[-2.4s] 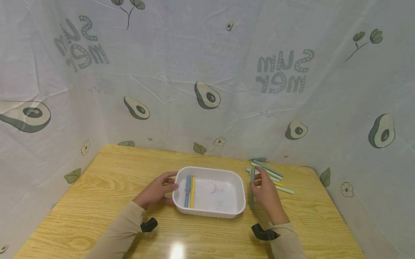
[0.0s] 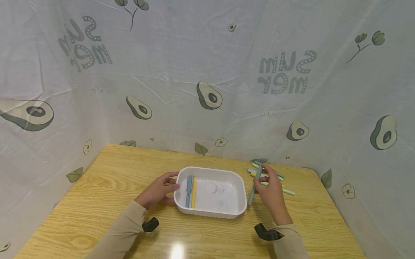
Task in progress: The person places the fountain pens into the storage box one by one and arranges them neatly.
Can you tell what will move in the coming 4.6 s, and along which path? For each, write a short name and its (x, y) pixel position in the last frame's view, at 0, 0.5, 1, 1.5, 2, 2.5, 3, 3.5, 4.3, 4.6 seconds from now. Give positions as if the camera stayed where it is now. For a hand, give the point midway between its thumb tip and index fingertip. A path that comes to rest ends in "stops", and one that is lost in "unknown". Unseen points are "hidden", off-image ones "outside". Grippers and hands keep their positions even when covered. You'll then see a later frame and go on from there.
gray-green fountain pen: (255, 186) (257, 184) (249, 184) (237, 186) (236, 187) (233, 187) (223, 190) (211, 191) (208, 193) (206, 194)
right hand: (261, 171) (264, 170) (256, 169) (244, 170) (242, 171) (239, 171) (228, 175) (216, 178) (212, 187) (210, 189)

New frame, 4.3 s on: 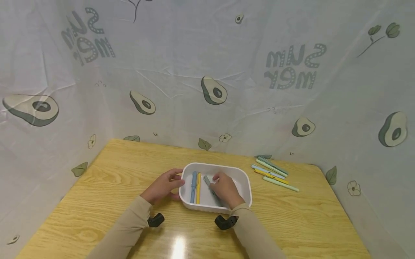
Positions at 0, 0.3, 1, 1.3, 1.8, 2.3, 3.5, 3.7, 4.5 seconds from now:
gray-green fountain pen: (211, 189) (210, 190) (202, 189) stops
pale green fountain pen: (281, 184) (281, 184) (281, 184) (281, 184) (281, 184) (281, 181) (274, 192) (272, 192) (268, 201)
right hand: (216, 183) (214, 184) (208, 182) (217, 177) (270, 170) (281, 179) (274, 193) (271, 191) (263, 191)

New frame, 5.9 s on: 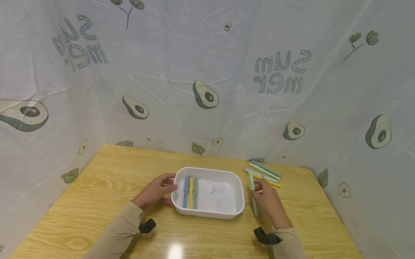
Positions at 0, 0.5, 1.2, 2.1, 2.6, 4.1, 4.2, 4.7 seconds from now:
pale green fountain pen: (254, 194) (252, 185) (255, 178) (257, 180) (259, 180) (240, 183) (240, 184) (226, 187)
right hand: (256, 187) (258, 172) (264, 168) (265, 168) (267, 168) (248, 169) (246, 169) (232, 173)

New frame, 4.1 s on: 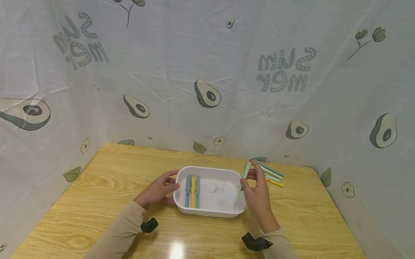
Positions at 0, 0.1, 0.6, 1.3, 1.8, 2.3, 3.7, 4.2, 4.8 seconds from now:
pale green fountain pen: (243, 183) (242, 184) (228, 187) (214, 191) (209, 192) (204, 192) stops
right hand: (250, 168) (249, 169) (234, 172) (219, 182) (213, 184) (209, 184) (256, 172) (269, 178) (266, 182)

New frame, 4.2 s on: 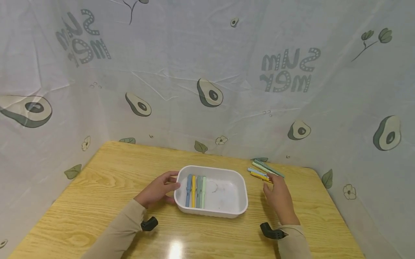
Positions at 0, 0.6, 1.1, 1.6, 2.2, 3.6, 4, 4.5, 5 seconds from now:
yellow fountain pen: (266, 180) (265, 179) (264, 178) (262, 187) (259, 193) (257, 191) (256, 184) (254, 183) (256, 180)
right hand: (270, 178) (268, 182) (267, 183) (266, 185) (263, 190) (261, 183) (261, 173) (259, 170) (261, 167)

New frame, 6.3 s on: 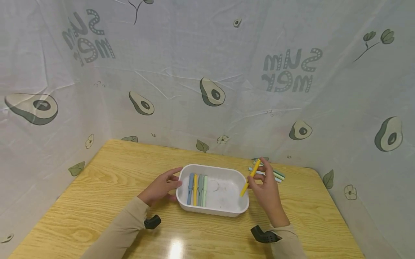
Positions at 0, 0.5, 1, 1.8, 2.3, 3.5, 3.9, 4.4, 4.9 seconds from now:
yellow fountain pen: (250, 178) (246, 180) (240, 182) (220, 188) (212, 191) stops
right hand: (258, 167) (252, 169) (245, 171) (223, 176) (213, 182) (217, 184) (243, 173) (261, 172) (263, 176)

